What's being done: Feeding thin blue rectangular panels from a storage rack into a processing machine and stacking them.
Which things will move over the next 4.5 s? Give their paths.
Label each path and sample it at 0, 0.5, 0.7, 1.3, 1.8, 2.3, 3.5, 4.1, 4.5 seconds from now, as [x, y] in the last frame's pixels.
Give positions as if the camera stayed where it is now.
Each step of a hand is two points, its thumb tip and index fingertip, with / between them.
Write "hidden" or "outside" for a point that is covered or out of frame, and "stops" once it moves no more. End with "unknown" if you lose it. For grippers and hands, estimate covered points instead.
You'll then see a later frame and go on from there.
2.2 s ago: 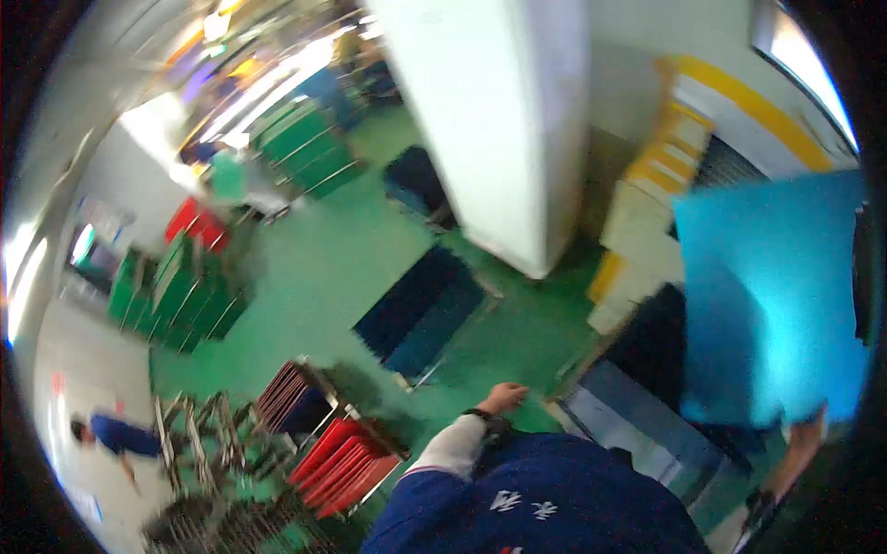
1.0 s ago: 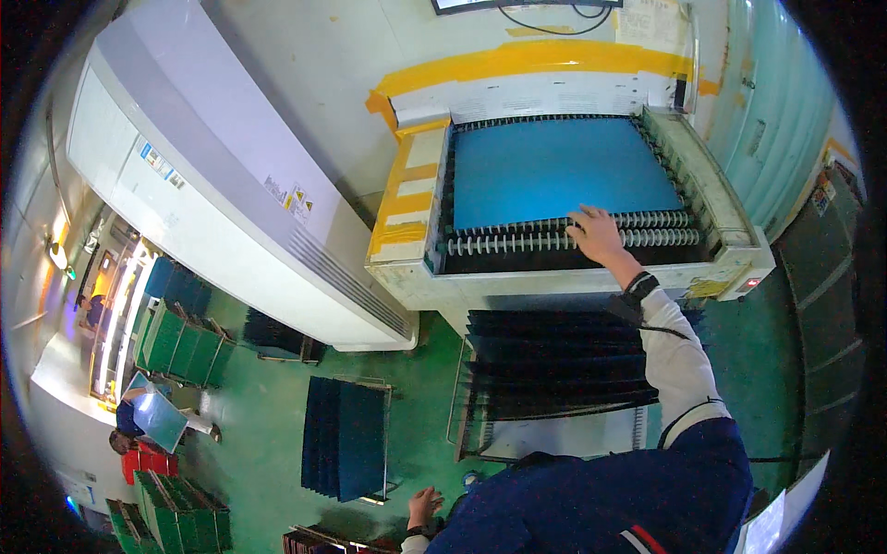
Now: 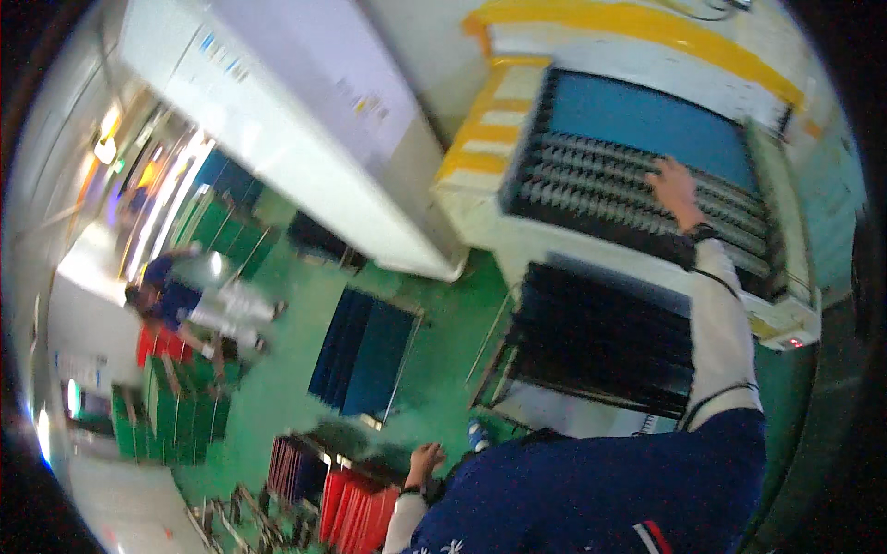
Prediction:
thin blue panel: [596, 397] [596, 397] [596, 397] [558, 388] [578, 385] [579, 396] [645, 228] [650, 199] [651, 192]
left hand: [438, 443]/[442, 444] [448, 424]/[451, 425] [447, 428]/[450, 429] [435, 447]/[438, 449] [429, 454]/[433, 455] [427, 455]/[430, 456] [442, 432]/[444, 432] stops
right hand: [652, 177]/[660, 161] [635, 327]/[630, 321] [600, 391]/[599, 378] [601, 403]/[602, 392] [602, 393]/[610, 386] [607, 406]/[617, 402] [706, 294]/[703, 295] [691, 263]/[677, 278] [691, 260]/[673, 276]

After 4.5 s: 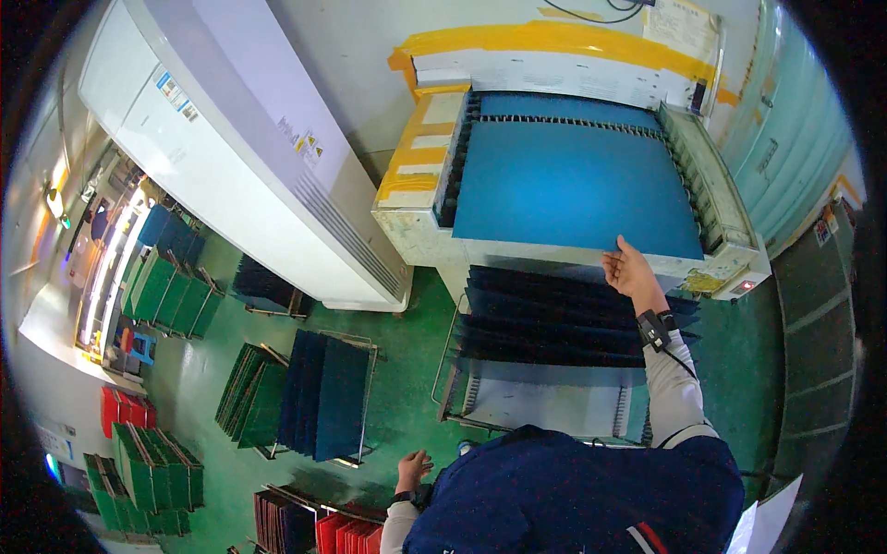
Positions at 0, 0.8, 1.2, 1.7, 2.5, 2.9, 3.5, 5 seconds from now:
thin blue panel: [571, 183] [549, 175] stops
thin blue panel: [554, 373] [554, 373] [554, 373] [554, 373] [550, 352] [556, 344] [541, 345] [554, 353]
left hand: [423, 451]/[424, 452] [421, 451]/[423, 451] [419, 462]/[422, 463] [415, 476]/[419, 476] [390, 492]/[395, 493] [383, 500]/[388, 500] [372, 498]/[377, 497] [416, 493]/[420, 493]
right hand: [621, 236]/[607, 254] [564, 360]/[561, 360] [554, 387]/[554, 374] [565, 381]/[566, 368] [581, 353]/[588, 334] [584, 351]/[588, 335] [574, 350]/[582, 333] [578, 349]/[588, 328]

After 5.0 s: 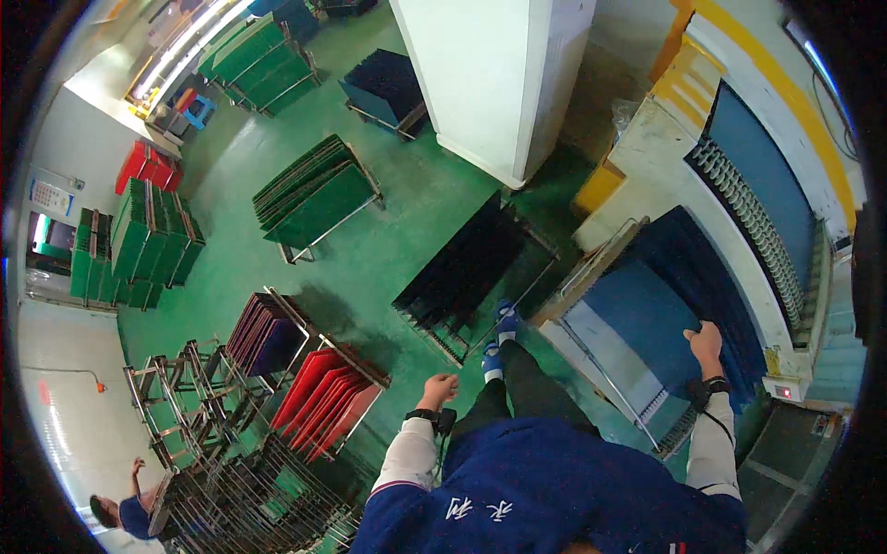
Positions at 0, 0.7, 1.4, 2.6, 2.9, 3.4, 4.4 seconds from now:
thin blue panel: [649, 321] [648, 312] [664, 339] [786, 252] [756, 249] [756, 248] [757, 233]
left hand: [456, 375]/[455, 377] [469, 350]/[468, 352] [500, 327]/[498, 329] [491, 357]/[490, 360] [491, 362]/[489, 364] [482, 374]/[479, 376] [489, 387]/[484, 385]
right hand: [687, 334]/[701, 323] [683, 335]/[694, 323] [670, 344]/[674, 344] [791, 347]/[790, 333] [760, 317]/[758, 311] [747, 306]/[740, 304] [750, 297]/[743, 294]

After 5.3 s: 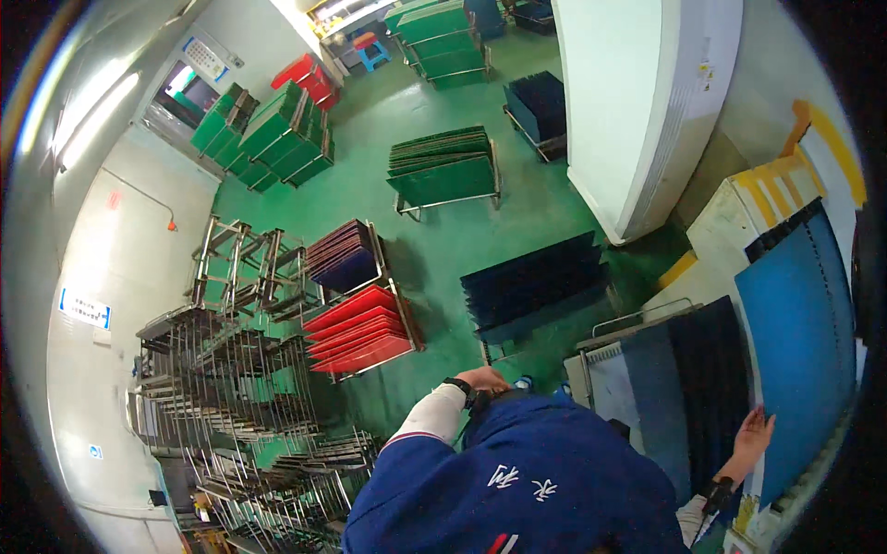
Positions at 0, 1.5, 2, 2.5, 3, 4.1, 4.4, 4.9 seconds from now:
thin blue panel: [797, 353] [818, 330] stops
left hand: [510, 387]/[505, 390] [480, 378]/[479, 381] [471, 392]/[470, 394] [455, 392]/[465, 391] [454, 400]/[466, 394] [456, 401]/[466, 398] [454, 403]/[467, 399] [458, 411]/[465, 410]
right hand: [772, 415]/[767, 408] [686, 446]/[701, 444] [688, 441]/[703, 441] [693, 438]/[708, 437] [693, 439]/[713, 435] stops

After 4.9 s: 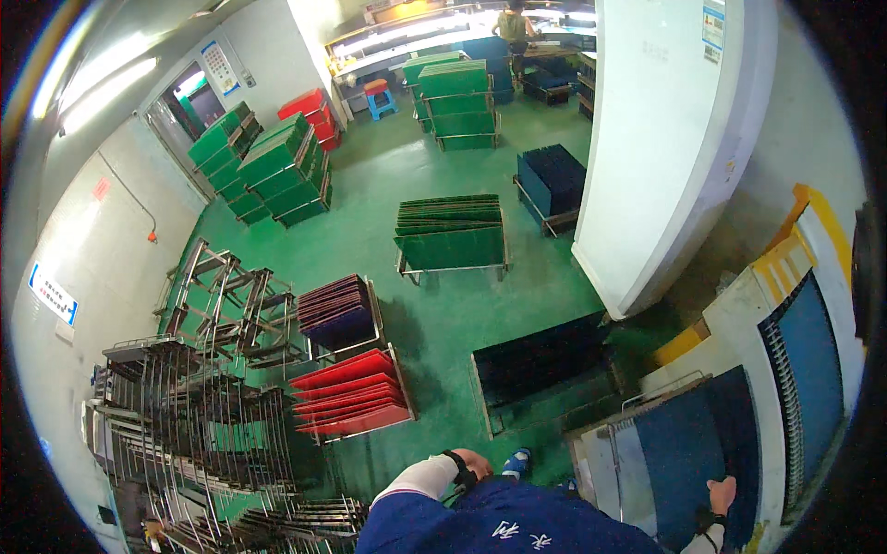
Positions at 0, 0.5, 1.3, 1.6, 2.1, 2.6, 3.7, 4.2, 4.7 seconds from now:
left hand: [479, 486]/[483, 485] [496, 494]/[506, 485] [518, 493]/[521, 487] [515, 492]/[516, 486] [503, 492]/[509, 487] [530, 467]/[528, 462] [580, 512]/[582, 513] [614, 526]/[635, 518] [640, 541]/[647, 540]

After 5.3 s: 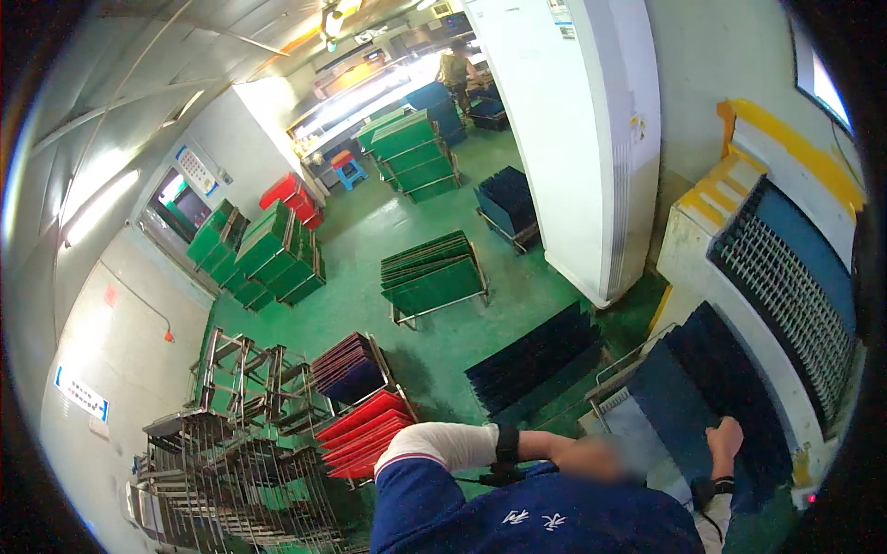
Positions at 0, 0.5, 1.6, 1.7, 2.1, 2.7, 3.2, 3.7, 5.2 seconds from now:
left hand: [612, 481]/[600, 482] [521, 496]/[527, 491] [544, 486]/[560, 476] [546, 485]/[561, 476] [556, 481]/[564, 474] [556, 480]/[569, 471] [561, 477]/[573, 466] [557, 474]/[571, 464] [575, 476]/[581, 469]
right hand: [710, 433]/[724, 425] [705, 438]/[716, 433] [703, 421]/[712, 414] [683, 436]/[689, 427] [607, 499]/[610, 492] [588, 473]/[589, 478] [577, 444]/[580, 441] [585, 466]/[589, 463] [639, 501]/[632, 502]

